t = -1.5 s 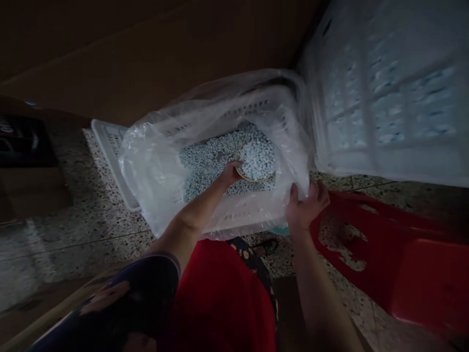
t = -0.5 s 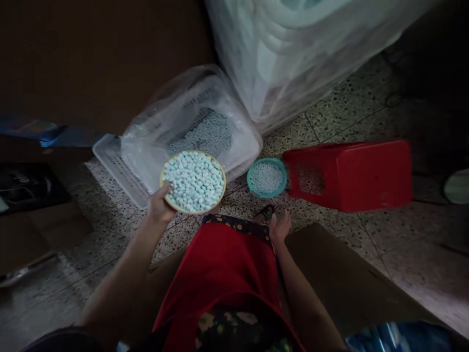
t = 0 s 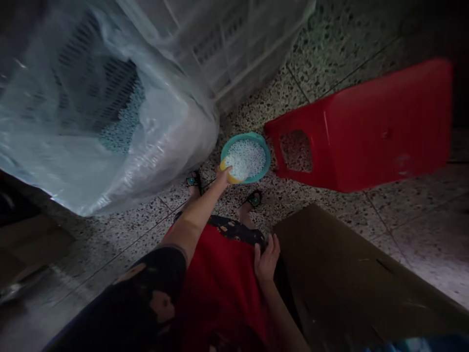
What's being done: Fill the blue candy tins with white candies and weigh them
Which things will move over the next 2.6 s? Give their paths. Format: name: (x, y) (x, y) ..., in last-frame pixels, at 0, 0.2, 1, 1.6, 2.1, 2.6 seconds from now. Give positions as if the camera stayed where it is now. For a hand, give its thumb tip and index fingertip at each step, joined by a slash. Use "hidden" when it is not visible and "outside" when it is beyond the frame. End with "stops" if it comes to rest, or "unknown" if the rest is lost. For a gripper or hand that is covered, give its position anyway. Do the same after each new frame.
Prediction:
small yellow bowl: (232, 169) (237, 168) (226, 176) (130, 89) (160, 123) (145, 138)
left hand: (232, 168)/(225, 165) (246, 163)/(228, 161) (224, 173)/(212, 164) (149, 105)/(122, 88) (160, 140)/(161, 119) (124, 128)/(137, 128)
right hand: (257, 245)/(269, 235) (256, 245)/(269, 236) (250, 241)/(262, 232) (174, 134)/(197, 125) (174, 133)/(196, 128) unknown

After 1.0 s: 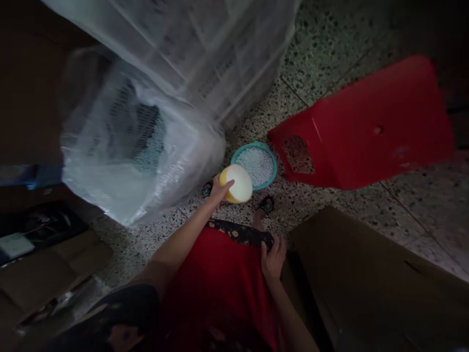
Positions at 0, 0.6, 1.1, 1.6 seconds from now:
small yellow bowl: (236, 184) (156, 123) (179, 145) (168, 158)
left hand: (233, 181)/(222, 175) (170, 132)/(151, 123) (179, 159)/(180, 142) (153, 153)/(162, 151)
right hand: (264, 244)/(276, 236) (190, 154)/(207, 144) (190, 153)/(207, 146) unknown

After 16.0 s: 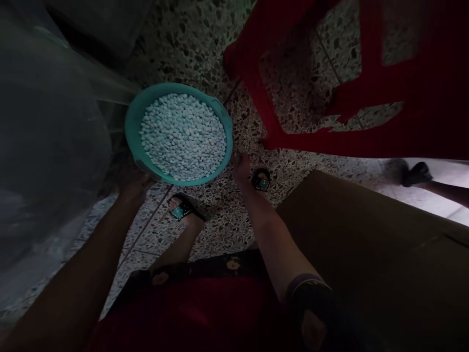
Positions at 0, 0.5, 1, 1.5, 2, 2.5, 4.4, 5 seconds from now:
teal basket of white candies: (180, 135) (187, 138) (187, 190) (185, 296) hidden hidden outside outside
left hand: (154, 173)/(147, 168) (163, 171)/(157, 170) unknown
right hand: (235, 156)/(237, 154) (219, 146)/(220, 142) unknown

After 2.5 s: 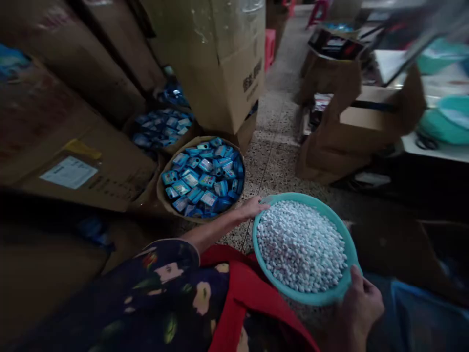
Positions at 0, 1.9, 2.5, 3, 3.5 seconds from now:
teal basket of white candies: (303, 247) (276, 8) outside outside outside
right hand: (348, 264)/(351, 273) (290, 2)/(291, 6) outside outside outside

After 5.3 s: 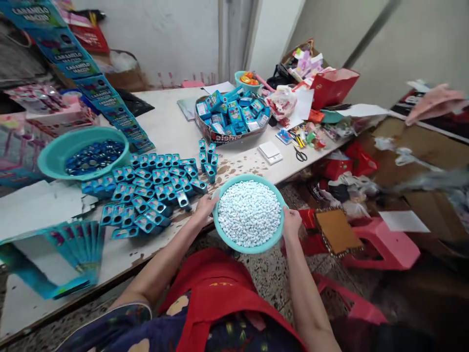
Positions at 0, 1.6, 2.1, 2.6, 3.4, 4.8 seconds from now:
teal basket of white candies: (249, 213) (258, 163) (253, 158) (254, 152) stops
blue candy tin: hidden (250, 125) (250, 125) (250, 125) (254, 119) (286, 140)
left hand: (218, 198)/(216, 201) (241, 143)/(239, 146) (233, 171)/(225, 177) unknown
right hand: (284, 205)/(286, 210) (276, 156)/(278, 164) (266, 146)/(268, 153) (261, 142)/(264, 147) (300, 154)/(300, 154) (286, 129)/(276, 140)

